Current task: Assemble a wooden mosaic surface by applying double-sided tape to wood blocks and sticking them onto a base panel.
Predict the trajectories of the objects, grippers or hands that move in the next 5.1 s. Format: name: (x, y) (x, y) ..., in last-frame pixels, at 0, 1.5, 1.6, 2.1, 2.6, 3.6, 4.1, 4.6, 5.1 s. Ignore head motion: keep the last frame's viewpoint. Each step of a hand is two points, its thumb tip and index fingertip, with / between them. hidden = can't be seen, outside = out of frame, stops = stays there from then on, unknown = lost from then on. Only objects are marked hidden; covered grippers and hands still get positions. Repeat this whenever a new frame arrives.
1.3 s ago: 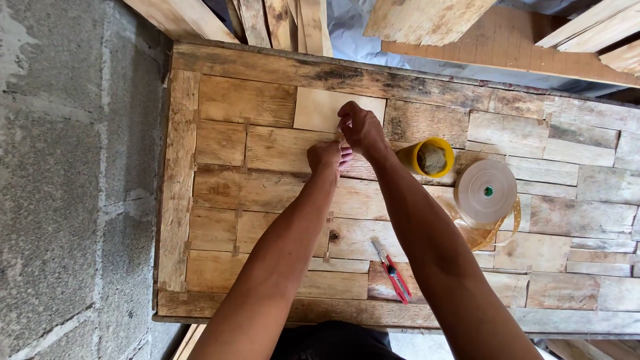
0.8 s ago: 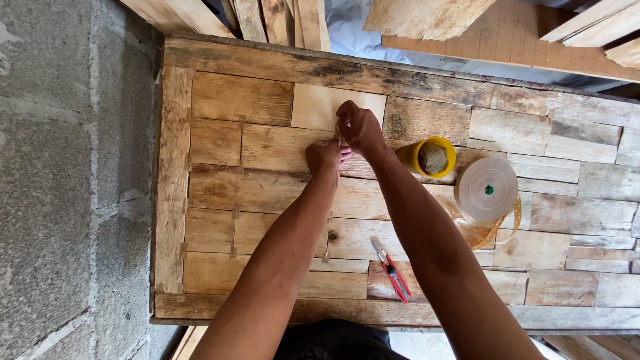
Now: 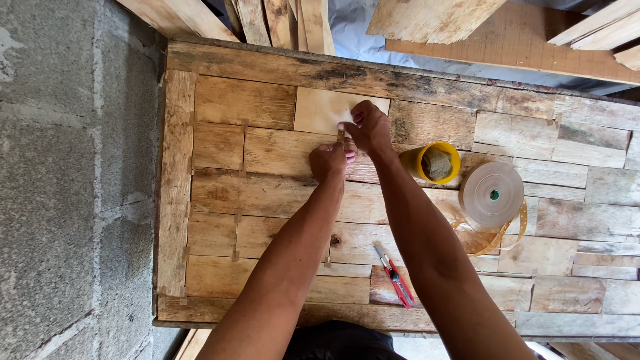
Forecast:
red utility knife: (394, 274) (394, 274) (396, 273) (396, 243) (367, 152) (368, 156) (365, 156) (374, 201) (351, 214)
short strip of brown tape: (341, 138) (344, 138) (345, 137) (346, 137) (345, 141) (345, 137) (344, 139) (309, 153) (294, 154)
left hand: (340, 139)/(343, 147) (340, 141)/(346, 145) (341, 140)/(347, 145) (344, 140)/(347, 145) (343, 141)/(345, 144) (343, 139)/(346, 145) (344, 140)/(347, 146) (310, 152)/(311, 156) (295, 157)/(298, 158)
right hand: (341, 123)/(353, 115) (390, 264)/(404, 253) (391, 287)/(408, 265) (393, 254)/(404, 248) (370, 164)/(379, 159) (373, 162)/(379, 158) (369, 162)/(376, 160) (377, 215)/(386, 209) (349, 202)/(354, 198)

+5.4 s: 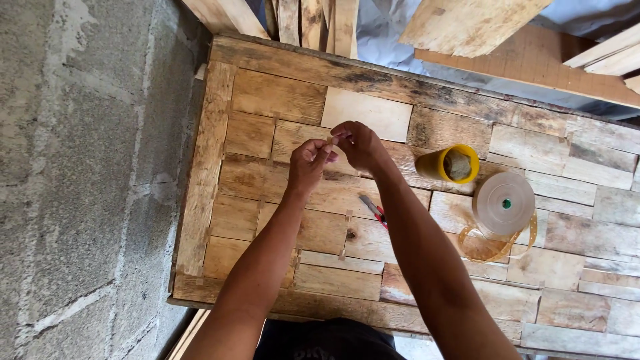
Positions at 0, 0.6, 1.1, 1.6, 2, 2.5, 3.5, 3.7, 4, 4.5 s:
red utility knife: (379, 214) (379, 214) (379, 214) (379, 214) (379, 214) (379, 214) (369, 167) (355, 146) (345, 141) (345, 143)
short strip of brown tape: (332, 141) (322, 126) (319, 127) (319, 126) (320, 128) stops
left hand: (329, 145)/(331, 147) (322, 122)/(326, 134) (318, 124)/(322, 134) (317, 127)/(320, 137) (308, 126)/(321, 138) (294, 124)/(321, 136) (319, 131)/(320, 135) stops
right hand: (337, 137)/(336, 133) (324, 114)/(326, 119) (320, 118)/(323, 118) (322, 113)/(331, 111) (324, 113)/(333, 112) (377, 188)/(384, 182) (372, 179)/(380, 175) (359, 156)/(366, 151) (350, 152)/(356, 146) (349, 153)/(355, 147)

